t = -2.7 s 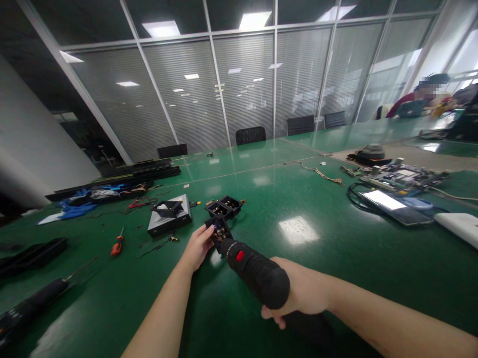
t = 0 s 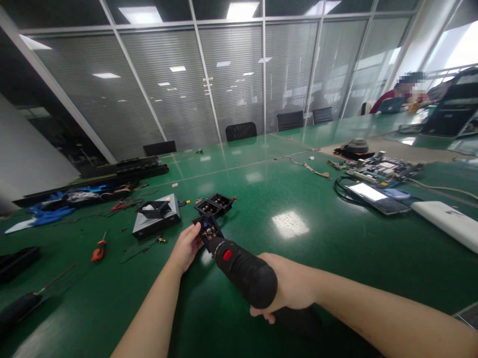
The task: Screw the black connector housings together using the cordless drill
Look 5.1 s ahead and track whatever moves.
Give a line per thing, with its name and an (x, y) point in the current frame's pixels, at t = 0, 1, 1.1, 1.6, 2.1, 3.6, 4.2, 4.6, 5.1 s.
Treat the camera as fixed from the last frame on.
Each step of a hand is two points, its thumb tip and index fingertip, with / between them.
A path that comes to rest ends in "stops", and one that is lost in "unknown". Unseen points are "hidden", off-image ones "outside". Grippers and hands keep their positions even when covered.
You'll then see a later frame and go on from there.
black cordless drill with red switch: (251, 277) (255, 267) (255, 266) (255, 267) (256, 268) stops
right hand: (251, 327)/(260, 307) (252, 321)/(261, 303) (252, 319)/(257, 300) (252, 319)/(253, 297) (252, 320)/(256, 299) (253, 322)/(261, 307) (252, 323)/(259, 303) (253, 323)/(262, 306) (253, 323)/(264, 307)

